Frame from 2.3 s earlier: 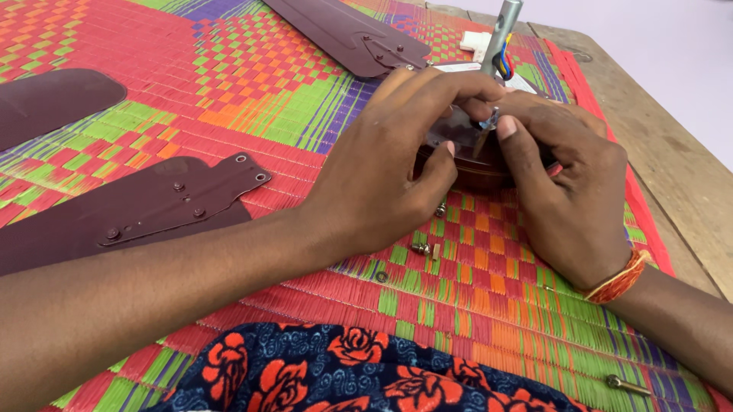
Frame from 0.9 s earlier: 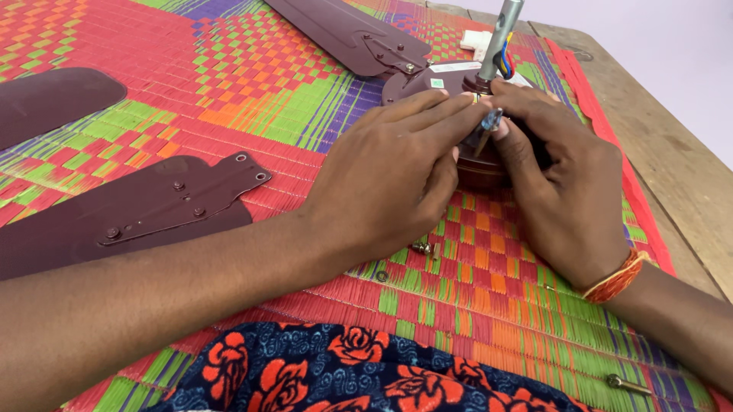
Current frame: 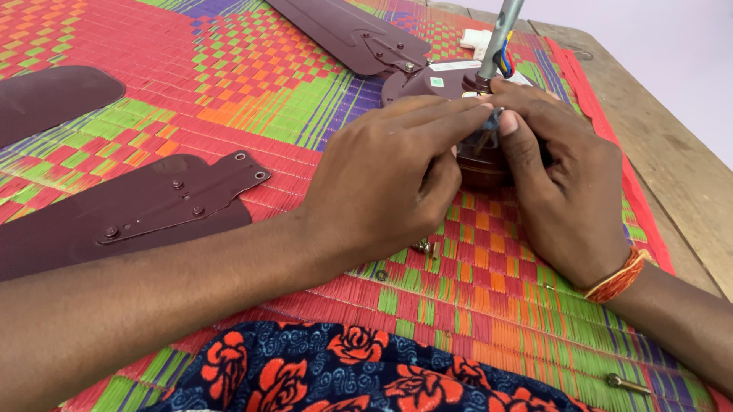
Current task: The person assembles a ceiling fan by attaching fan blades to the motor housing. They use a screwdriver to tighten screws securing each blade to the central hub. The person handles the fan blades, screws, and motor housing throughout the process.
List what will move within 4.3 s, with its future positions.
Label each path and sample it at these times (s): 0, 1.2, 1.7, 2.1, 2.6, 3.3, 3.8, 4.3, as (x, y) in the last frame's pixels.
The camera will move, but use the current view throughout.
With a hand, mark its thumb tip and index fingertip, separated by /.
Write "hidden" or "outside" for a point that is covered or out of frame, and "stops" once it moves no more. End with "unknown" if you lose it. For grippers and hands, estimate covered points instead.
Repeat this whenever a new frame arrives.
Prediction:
left hand: (452, 154)/(485, 104) (446, 162)/(490, 104) (445, 160)/(492, 98) (440, 157)/(487, 93) (443, 158)/(483, 107) (444, 165)/(489, 100) (441, 167)/(490, 84) (440, 166)/(490, 82)
right hand: (506, 118)/(493, 100) (486, 128)/(500, 103) (492, 130)/(499, 105) (487, 130)/(506, 113) (491, 135)/(503, 118) (489, 134)/(499, 118) (481, 130)/(498, 114) (486, 128)/(498, 111)

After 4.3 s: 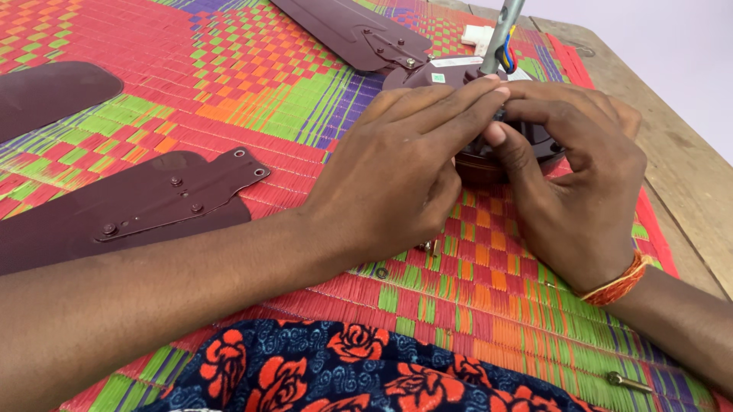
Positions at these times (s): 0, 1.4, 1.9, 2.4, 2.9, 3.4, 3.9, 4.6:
right hand: (492, 128)/(504, 111) (485, 149)/(500, 133) (485, 140)/(497, 128) (487, 147)/(494, 133) (487, 143)/(502, 128) (485, 142)/(494, 128) stops

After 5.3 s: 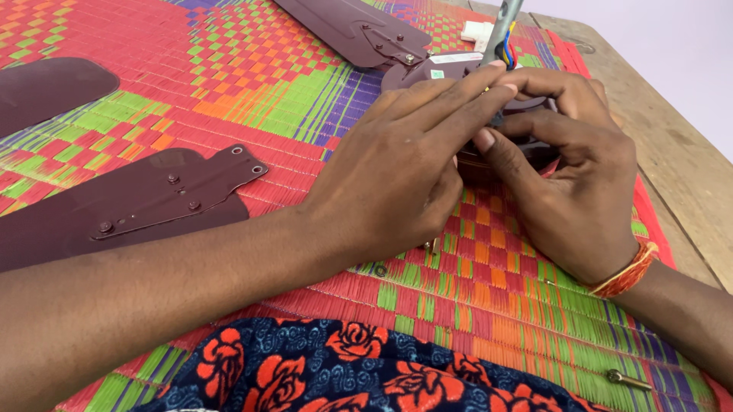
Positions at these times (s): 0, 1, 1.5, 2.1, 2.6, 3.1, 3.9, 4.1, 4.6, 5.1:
left hand: (447, 165)/(504, 74) (444, 167)/(498, 81) (447, 167)/(504, 77) (446, 166)/(499, 76) (444, 164)/(496, 79) (444, 168)/(489, 80) (444, 160)/(485, 85) (443, 157)/(485, 80) (441, 151)/(478, 94) (440, 155)/(478, 83)
right hand: (482, 137)/(489, 127) (485, 137)/(493, 130) (481, 139)/(498, 135) (484, 141)/(487, 132) (485, 127)/(495, 109) (487, 130)/(495, 118) (490, 121)/(507, 112) (497, 120)/(506, 109) (503, 122)/(507, 106) (504, 117)/(514, 105)

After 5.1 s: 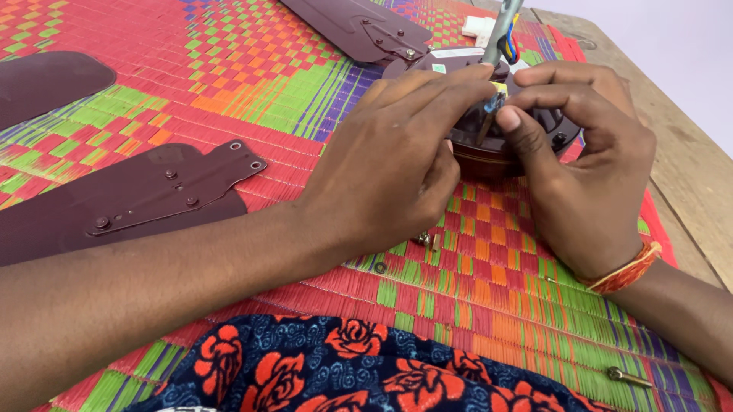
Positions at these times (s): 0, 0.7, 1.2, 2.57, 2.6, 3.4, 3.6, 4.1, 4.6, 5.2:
left hand: (442, 151)/(481, 77) (446, 144)/(486, 88) (445, 150)/(492, 79) (444, 143)/(479, 99) (445, 143)/(479, 99) (441, 149)/(487, 84) (445, 148)/(478, 91) (446, 158)/(487, 88) stops
right hand: (506, 112)/(517, 100) (505, 125)/(511, 116) (496, 121)/(512, 103) (505, 115)/(520, 109) (506, 115)/(522, 109) (496, 120)/(507, 98) (495, 119)/(508, 99) (495, 127)/(501, 95) (501, 120)/(510, 101) (493, 115)/(512, 95)

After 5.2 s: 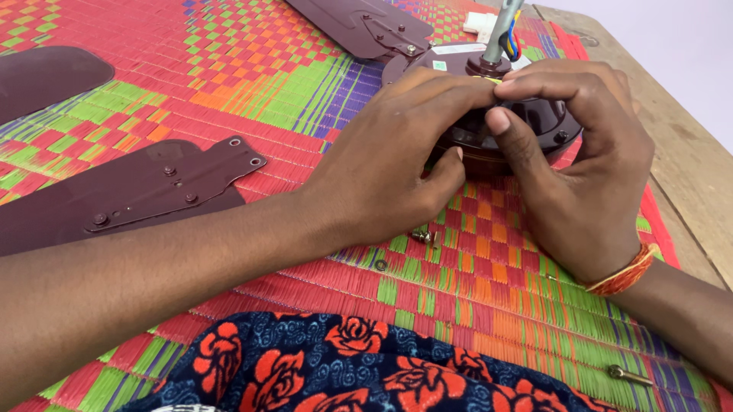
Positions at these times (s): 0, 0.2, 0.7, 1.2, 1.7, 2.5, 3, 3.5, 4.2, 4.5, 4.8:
left hand: (454, 156)/(488, 91) (453, 158)/(486, 94) (449, 151)/(485, 92) (443, 140)/(475, 101) (446, 145)/(481, 95) (443, 140)/(476, 94) (443, 142)/(477, 97) (441, 140)/(474, 87) (446, 148)/(478, 88) (445, 146)/(484, 86) (442, 142)/(473, 91)
right hand: (493, 114)/(513, 94) (493, 115)/(512, 89) (501, 115)/(514, 92) (506, 113)/(507, 83) (494, 115)/(519, 95) (501, 114)/(510, 100) (505, 112)/(507, 101) (508, 109)/(515, 93) (493, 122)/(523, 100) (499, 117)/(521, 99) (504, 114)/(511, 96)

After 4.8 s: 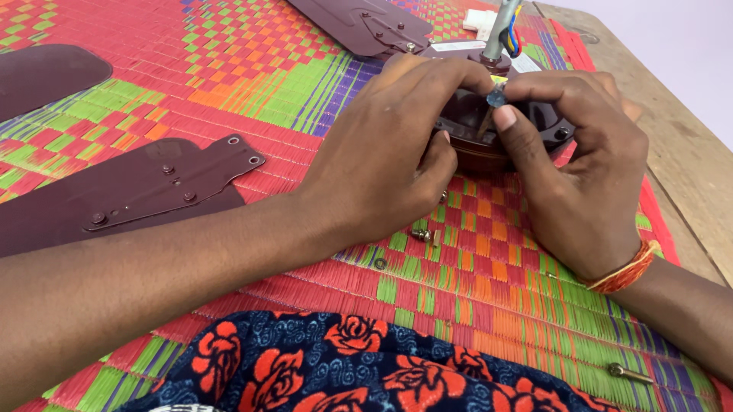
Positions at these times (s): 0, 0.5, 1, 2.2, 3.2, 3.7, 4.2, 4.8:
right hand: (502, 111)/(509, 93) (492, 109)/(510, 91) (499, 108)/(510, 91) (508, 110)/(519, 97) (508, 117)/(526, 95) (501, 117)/(522, 94) (499, 111)/(520, 95) (507, 114)/(514, 95)

